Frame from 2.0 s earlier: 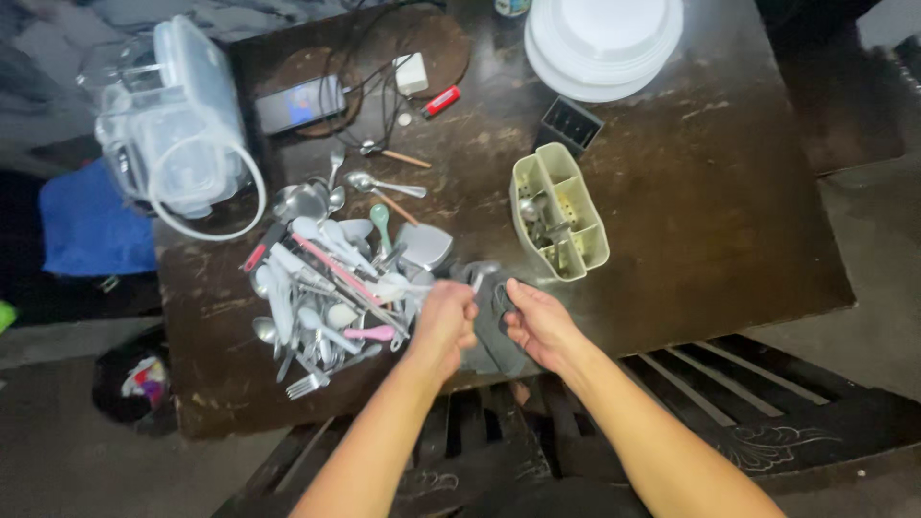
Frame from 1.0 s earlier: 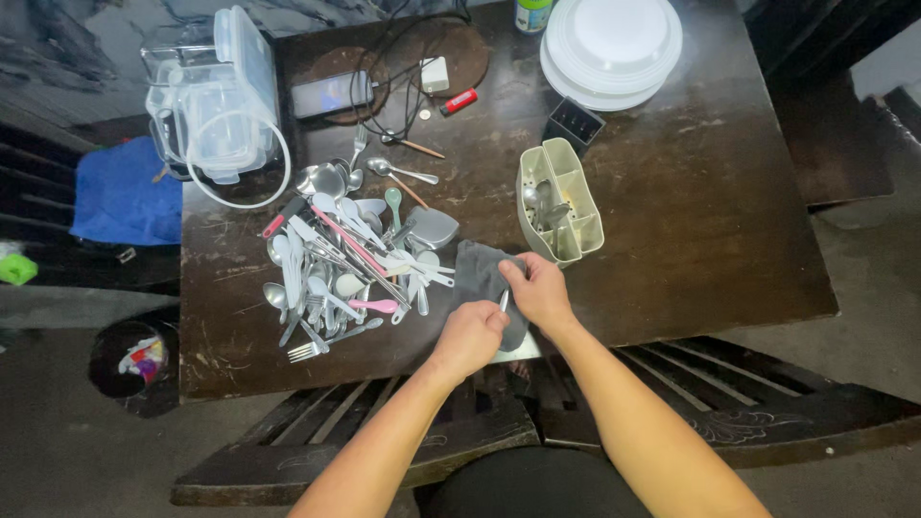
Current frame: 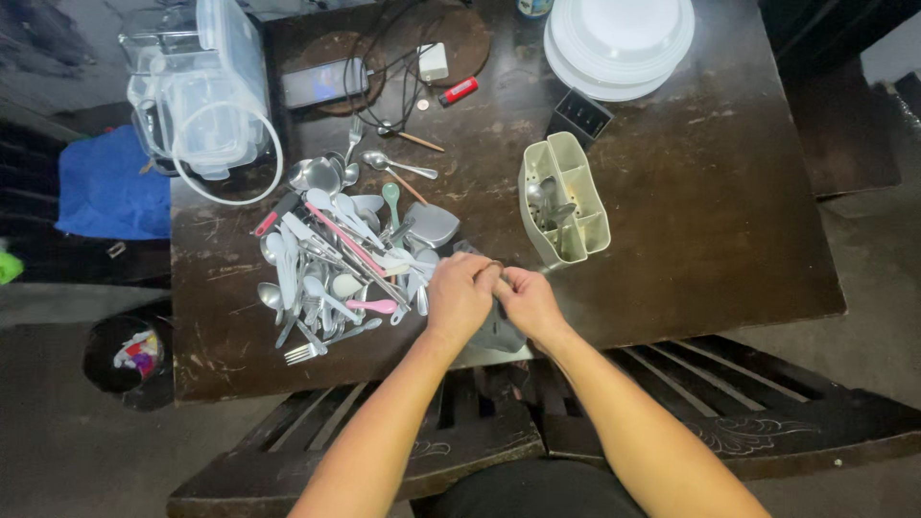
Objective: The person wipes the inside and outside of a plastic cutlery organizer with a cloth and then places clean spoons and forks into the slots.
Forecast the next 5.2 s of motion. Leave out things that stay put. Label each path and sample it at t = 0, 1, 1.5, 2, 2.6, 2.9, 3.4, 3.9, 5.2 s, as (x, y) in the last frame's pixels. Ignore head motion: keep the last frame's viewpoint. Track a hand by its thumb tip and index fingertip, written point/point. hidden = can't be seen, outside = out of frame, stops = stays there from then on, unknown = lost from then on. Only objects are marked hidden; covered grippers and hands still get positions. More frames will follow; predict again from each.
dark gray cloth: (489, 319) (504, 279) (503, 277) (499, 292) (494, 300) (485, 292) (484, 292) (481, 292) (489, 318)
wooden-handled spoon: (401, 180) (401, 180) (440, 227) (484, 280) (486, 290) (502, 311) (500, 306) (503, 305) (510, 186)
left hand: (496, 269)/(496, 267) (468, 160)/(463, 161) (429, 173)/(414, 180) (483, 300)/(485, 298) (501, 318)/(494, 322) (515, 339)/(512, 344) (511, 329)/(504, 339) (512, 330)/(504, 334) (497, 150)/(498, 143)
right hand: (490, 279)/(489, 291) (525, 266)/(513, 275) (530, 262)/(515, 270) (520, 265)/(512, 276) (501, 283)/(488, 283) (497, 284)/(495, 285) (504, 282)/(494, 284) (504, 268)/(507, 283) (489, 310)/(490, 305)

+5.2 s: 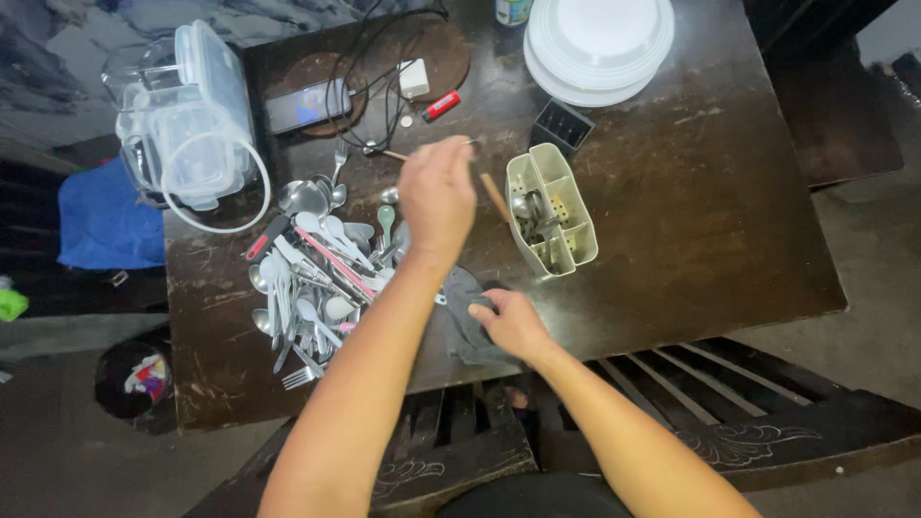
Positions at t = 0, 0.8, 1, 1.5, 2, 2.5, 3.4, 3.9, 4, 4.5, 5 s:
dark gray cloth: (469, 317) (451, 285) (448, 285) (467, 331) (467, 331) (467, 331) (467, 331) (457, 311) (458, 311) (447, 285) (460, 278)
silver spoon: (391, 196) (391, 196) (391, 196) (391, 196) (391, 196) (391, 196) (391, 196) (391, 196) (391, 196) (391, 196) (434, 173)
bunch of metal spoons: (531, 214) (531, 214) (511, 200) (505, 218) (490, 201) (457, 160) (504, 198) stops
left hand: (463, 152)/(464, 145) (523, 242)/(508, 232) (521, 240)/(512, 220) (515, 242)/(513, 228) (508, 218)/(500, 218) (490, 166)/(479, 175) (458, 213)/(446, 183) (340, 262)/(339, 264) (351, 269)/(355, 272) (425, 198)/(423, 198) (417, 182)/(417, 179)
right hand: (471, 310)/(473, 305) (477, 305)/(482, 297) (476, 308)/(483, 299) (487, 299)/(491, 285) (494, 296)/(505, 290) (500, 296)/(511, 298) (503, 300)/(514, 296) (488, 297)/(494, 290) (493, 287)/(490, 288) (491, 263)/(487, 269) (495, 268)/(481, 268)

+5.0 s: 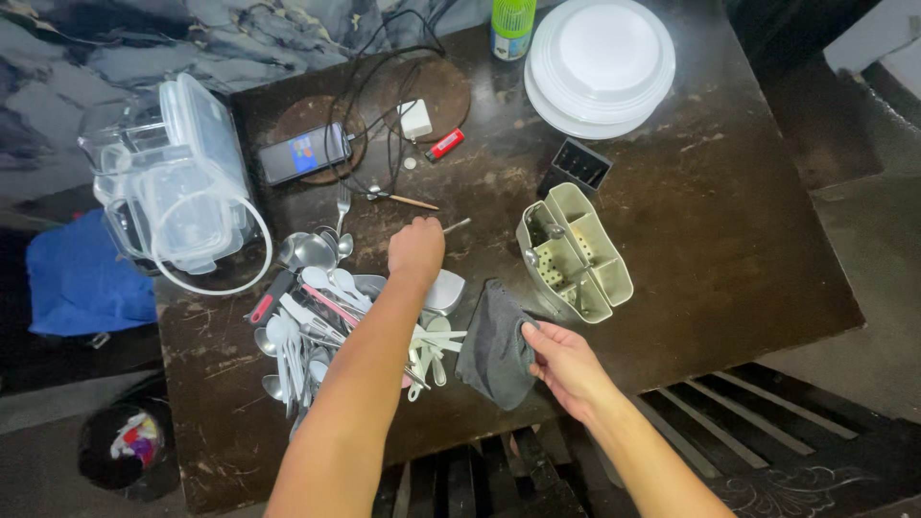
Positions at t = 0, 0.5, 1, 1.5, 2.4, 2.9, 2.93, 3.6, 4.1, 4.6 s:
dark gray cloth: (498, 345) (480, 364) (483, 406) (460, 386) (476, 409) (518, 389) (521, 383) (530, 371) (514, 367) (496, 352)
silver spoon: (450, 227) outside (486, 510) (479, 507) (558, 439) (616, 389) (624, 376) hidden hidden hidden
left hand: (430, 235)/(429, 232) (486, 429)/(501, 416) (465, 433)/(474, 434) (482, 440)/(491, 452) (475, 408)/(460, 386) (515, 272)/(517, 269) (517, 260)/(519, 258) (550, 238)/(546, 217) (341, 287)/(340, 285) (369, 260)/(366, 256)
right hand: (526, 327)/(511, 327) (497, 357)/(483, 358) (476, 365)/(473, 372) (477, 356)/(478, 360) (469, 400)/(469, 400) (513, 360)/(512, 356) (515, 356)/(516, 354) (527, 352)/(519, 352) (523, 354)/(512, 355) (516, 353)/(502, 346)

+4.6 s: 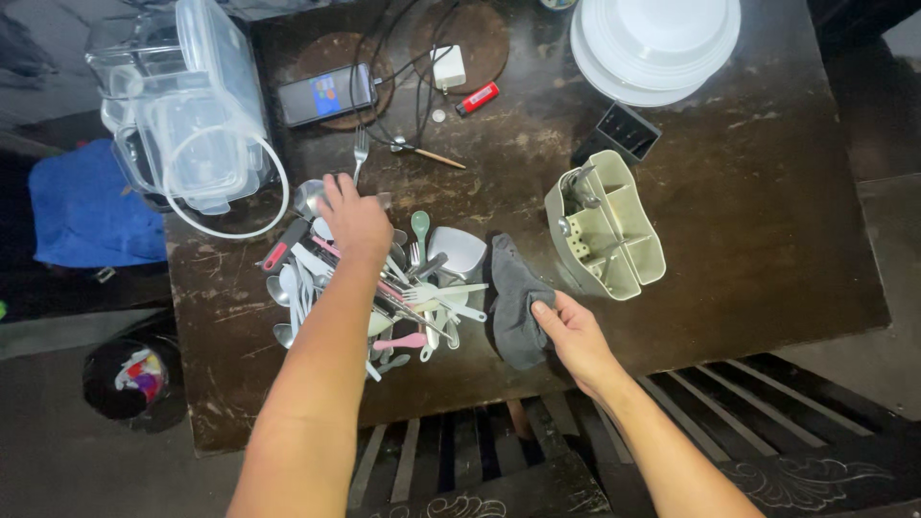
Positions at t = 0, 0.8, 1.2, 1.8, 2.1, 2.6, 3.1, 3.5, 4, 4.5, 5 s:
dark gray cloth: (518, 304) (512, 315) (517, 358) (504, 381) (535, 418) (501, 400) (500, 377) (531, 344) (538, 334) (540, 338) (539, 342)
small steel spoon: (383, 200) (502, 290) (531, 387) (550, 363) hidden hidden hidden hidden hidden hidden hidden
left hand: (379, 212)/(375, 207) (491, 335)/(494, 309) (533, 419)/(529, 397) (551, 427)/(552, 426) (532, 418)/(517, 398) (506, 360)/(502, 356) (556, 204)/(560, 198) (516, 218)/(519, 195) (377, 235)/(374, 229) (401, 274)/(401, 262) (389, 313)/(389, 315)
right hand: (536, 305)/(521, 298) (526, 307)/(509, 301) (528, 340)/(526, 336) (538, 378)/(526, 380) (517, 392)/(510, 393) (495, 371)/(491, 375) (503, 359)/(506, 352) (548, 327)/(536, 323) (561, 322)/(549, 315) (558, 322)/(548, 317) (553, 323)/(542, 317)

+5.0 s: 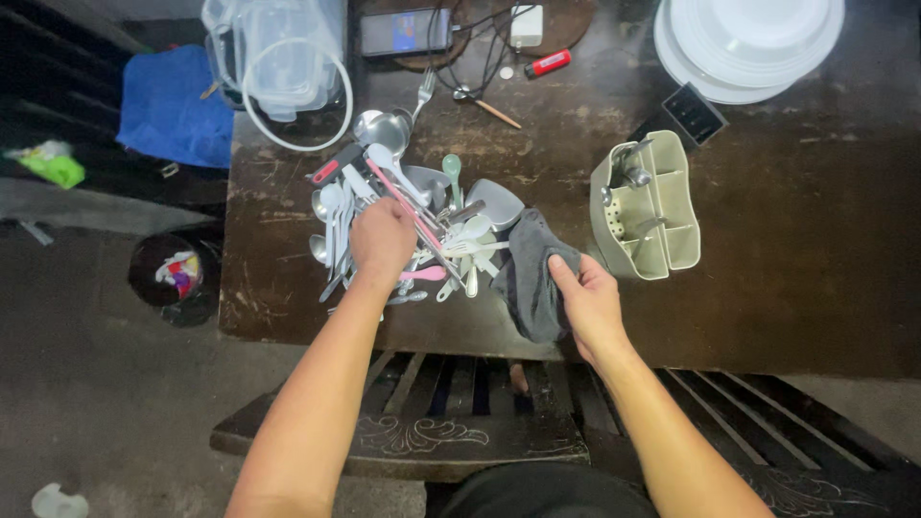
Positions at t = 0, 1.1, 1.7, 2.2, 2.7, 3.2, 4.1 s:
steel fork: (401, 299) (401, 299) (365, 312) (358, 301) (375, 299) (380, 294) (519, 260)
left hand: (405, 213)/(404, 217) (412, 297)/(411, 299) (429, 324)/(433, 324) (426, 299)/(428, 293) (433, 304)/(433, 301) (428, 296)/(429, 289) (509, 291)/(528, 273)
right hand: (554, 260)/(546, 255) (547, 259)/(540, 255) (549, 259)/(543, 254) (552, 258)/(545, 255) (549, 257)/(544, 253) (549, 255)/(544, 251) (564, 239)/(535, 242)

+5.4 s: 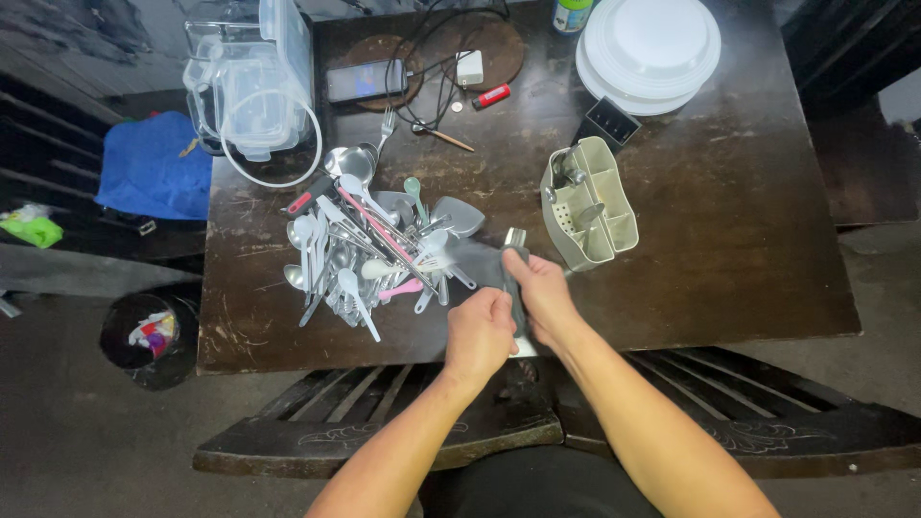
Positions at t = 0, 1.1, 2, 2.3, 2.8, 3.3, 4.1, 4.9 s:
dark gray cloth: (489, 273) (499, 266) (484, 244) (514, 275) (511, 293) (511, 289) stops
steel fork: (514, 245) (534, 159) (622, 194) (644, 203) stops
left hand: (509, 296)/(514, 309) (536, 92)/(536, 92) (627, 165)/(636, 143) (461, 163)/(452, 138) (369, 273)/(375, 272) (435, 277)/(412, 291) (390, 218)/(387, 221) (360, 240)/(351, 236)
right hand: (511, 248)/(505, 264) (499, 258)/(500, 265) (495, 265)/(499, 258) (516, 264)/(513, 264) (522, 264)/(516, 265) (528, 252)/(521, 253) (524, 252)/(517, 251) (516, 257)/(504, 257)

